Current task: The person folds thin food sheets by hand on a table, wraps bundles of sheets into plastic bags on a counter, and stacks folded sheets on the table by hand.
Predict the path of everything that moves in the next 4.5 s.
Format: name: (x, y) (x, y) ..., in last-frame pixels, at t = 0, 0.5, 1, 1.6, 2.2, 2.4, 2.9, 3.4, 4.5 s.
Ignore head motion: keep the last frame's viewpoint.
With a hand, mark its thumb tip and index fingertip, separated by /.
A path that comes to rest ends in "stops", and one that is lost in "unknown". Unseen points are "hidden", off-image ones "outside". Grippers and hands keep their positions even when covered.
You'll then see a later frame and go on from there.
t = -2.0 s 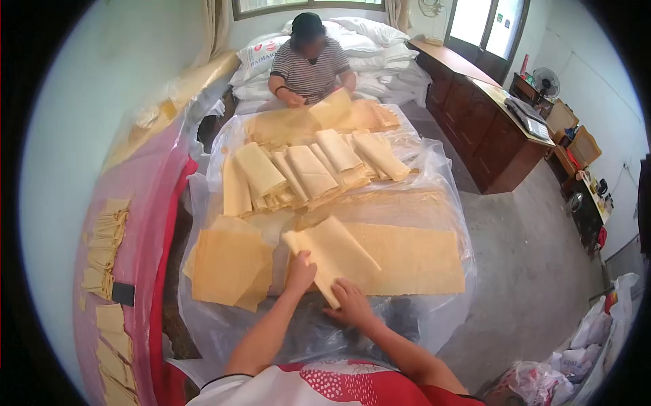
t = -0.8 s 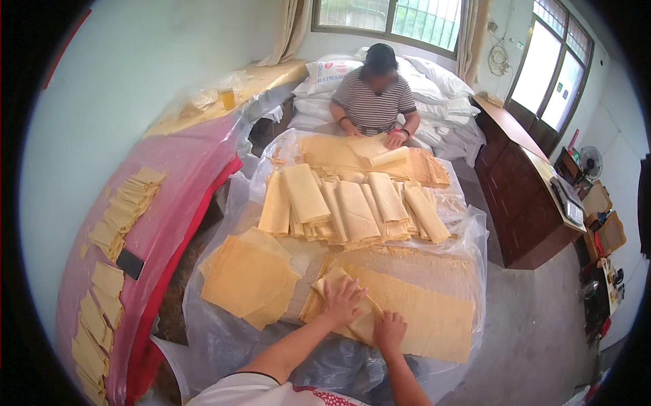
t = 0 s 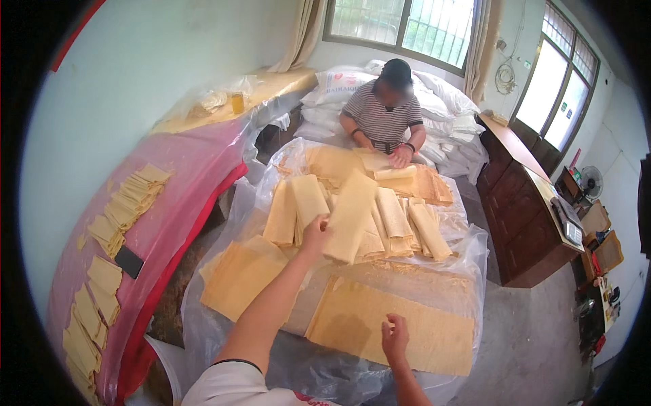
folded yellow food sheet bundle: (349, 216) (327, 210) stops
square golden food sheet: (244, 280) (244, 280) (248, 275) (311, 289) (362, 328) (361, 328) (368, 333) (377, 337) (371, 330)
square pale yellow food sheet: hidden hidden (253, 272) (310, 302) (298, 284) (298, 284) (296, 284) (259, 280) (259, 280)
left hand: (333, 231)/(330, 223) (277, 334)/(278, 304) (239, 307)/(244, 295) (304, 290)/(307, 282) (303, 303)/(295, 287) (272, 281)/(262, 271) (271, 273)/(268, 266) (327, 333)/(336, 315) (367, 364)/(382, 355)
right hand: (385, 325)/(389, 317) (348, 354)/(362, 330) (379, 365)/(381, 346) (360, 363)/(361, 350) (397, 345)/(389, 340) (391, 343)/(389, 342) (381, 348)/(383, 340) (378, 343)/(384, 336) (383, 356)/(380, 360)

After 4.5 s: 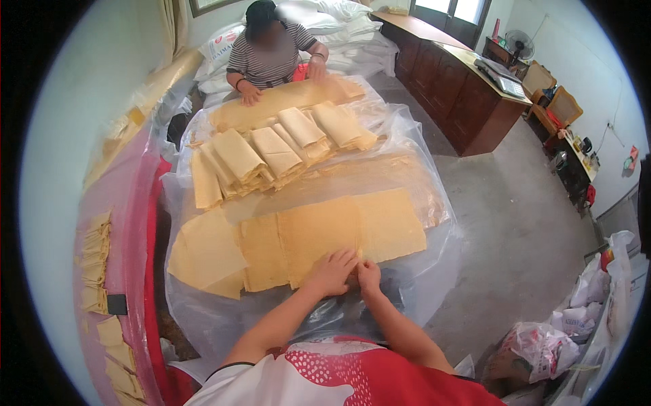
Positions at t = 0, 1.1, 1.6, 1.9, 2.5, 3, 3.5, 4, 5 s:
long yellow food sheet: (351, 233) (319, 230) (308, 233) (308, 232) (311, 234) (315, 234) (326, 242) (344, 241) (351, 216)
left hand: (343, 276)/(353, 261) (343, 279)/(342, 272) (300, 252)/(292, 240) (307, 258)/(306, 248) (307, 263)/(308, 249) (308, 261)/(309, 247) (318, 256)/(323, 250) (322, 252)/(331, 245) (307, 210)/(309, 210)
right hand: (357, 262)/(357, 268) (338, 262)/(326, 244) (329, 264)/(316, 248) (322, 269)/(315, 250) (336, 226)/(339, 205) (347, 259)/(347, 255) (366, 236)/(364, 232) (382, 269)/(380, 248) (371, 245)/(372, 248)

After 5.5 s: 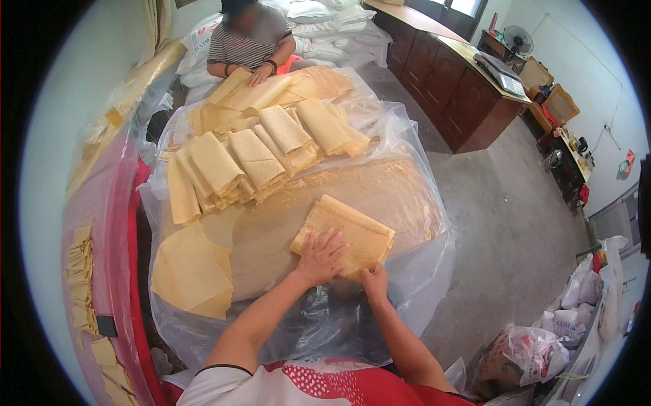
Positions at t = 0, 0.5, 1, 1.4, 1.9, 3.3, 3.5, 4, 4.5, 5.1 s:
long yellow food sheet: (346, 239) (345, 238) (320, 263) (321, 260) (324, 261) (252, 149) stops
translucent plastic table cover: (325, 320) (325, 320) (325, 320) (325, 320) (325, 320) (325, 320) (325, 320) (325, 320) (324, 311) (427, 276)
left hand: (342, 269)/(347, 245) (324, 270)/(331, 245) (298, 265)/(295, 266) (312, 266)/(314, 249) (311, 269)/(305, 247) (219, 288)/(204, 278) (245, 279)/(231, 267) (291, 302)/(284, 284) (291, 324)/(283, 305) (321, 347)/(328, 331)
right hand: (364, 270)/(366, 267) (349, 276)/(351, 256) (351, 255)/(351, 251) (342, 246)/(349, 238) (336, 261)/(343, 236) (362, 252)/(369, 233) (368, 266)/(369, 249) (388, 310)/(395, 298) (375, 318)/(381, 305) (375, 340)/(385, 325)

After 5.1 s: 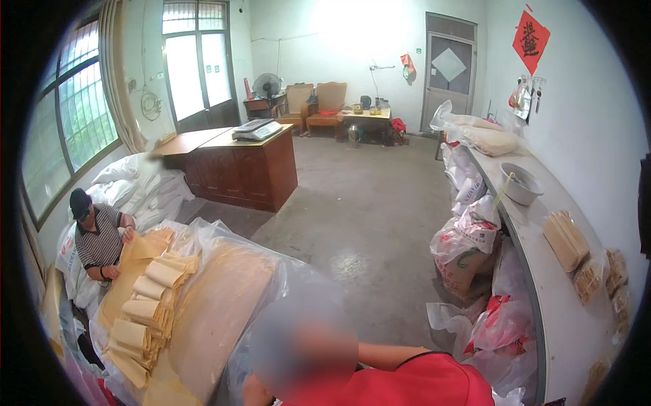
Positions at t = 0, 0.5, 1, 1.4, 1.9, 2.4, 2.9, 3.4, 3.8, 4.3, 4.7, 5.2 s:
translucent plastic table cover: (277, 289) (279, 289) (268, 350) (268, 345) (248, 341) (266, 320) (282, 273) (282, 273) hidden hidden hidden hidden
left hand: (272, 386)/(265, 373) (272, 387)/(267, 375) (274, 388)/(268, 378) (268, 384)/(268, 374) (220, 378)/(218, 368) (222, 373)/(213, 362) (244, 304)/(245, 296) (360, 183)/(363, 181) (355, 197)/(357, 201) (418, 145)/(421, 146) (445, 145)/(448, 142) (453, 142)/(458, 142)
right hand: (295, 351)/(294, 339) (305, 360)/(290, 348) (294, 352)/(283, 345) (295, 352)/(283, 344) (266, 324)/(252, 314) (258, 332)/(239, 318) (272, 315)/(269, 316) (366, 218)/(366, 221) (397, 190)/(397, 195) (422, 159)/(423, 165) (448, 157)/(448, 162) (464, 147)/(467, 151)

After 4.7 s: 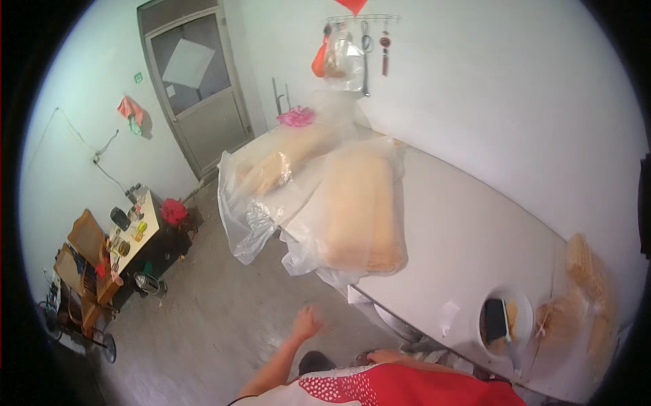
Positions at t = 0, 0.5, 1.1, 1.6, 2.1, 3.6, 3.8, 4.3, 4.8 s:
stack of long yellow food sheets: (361, 209) (361, 209) (361, 209) (361, 209) (361, 198) (355, 210) (355, 208) (352, 190) (354, 188)
large clear plastic bag: (352, 211) (350, 204) (343, 174) (365, 185) (372, 189) stops
left hand: (322, 325)/(318, 307) (306, 271)/(306, 254) (354, 263)/(371, 258) (352, 249)/(367, 244) (363, 215)/(370, 214) (332, 204)/(333, 208) (333, 207)/(339, 214) (356, 201)/(361, 208) (354, 199)/(360, 199)
right hand: (367, 365)/(366, 361) (350, 290)/(354, 287) (355, 202)/(358, 194) (391, 232)/(399, 222) (358, 222)/(364, 220) (382, 217)/(391, 216) (371, 218)/(382, 216) (347, 221)/(366, 209) (372, 222)/(382, 212)

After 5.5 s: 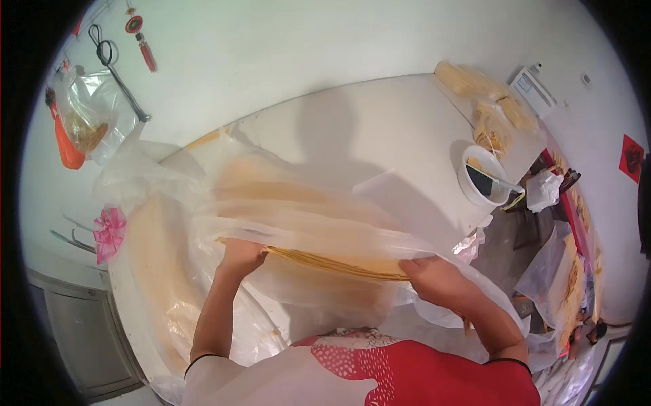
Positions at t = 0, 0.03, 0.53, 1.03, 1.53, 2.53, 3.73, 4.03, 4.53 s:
stack of long yellow food sheets: (336, 262) (338, 265) (512, 351) (548, 291) (472, 313) (556, 271) (580, 273) (573, 275) (561, 274)
left hand: (261, 246)/(266, 239) (264, 247)/(269, 238) (466, 359)/(494, 331) (526, 268)/(533, 262) (430, 308)/(435, 299) (555, 247)/(556, 246) (580, 259)/(581, 261) (575, 258)/(575, 260) (564, 257)/(565, 262)
right hand: (414, 276)/(406, 266) (422, 280)/(416, 273) (535, 354)/(531, 335) (545, 336)/(550, 321) (499, 319)/(495, 317) (553, 302)/(551, 297) (571, 294)/(570, 293) (566, 285)/(567, 285) (559, 271)/(560, 276)

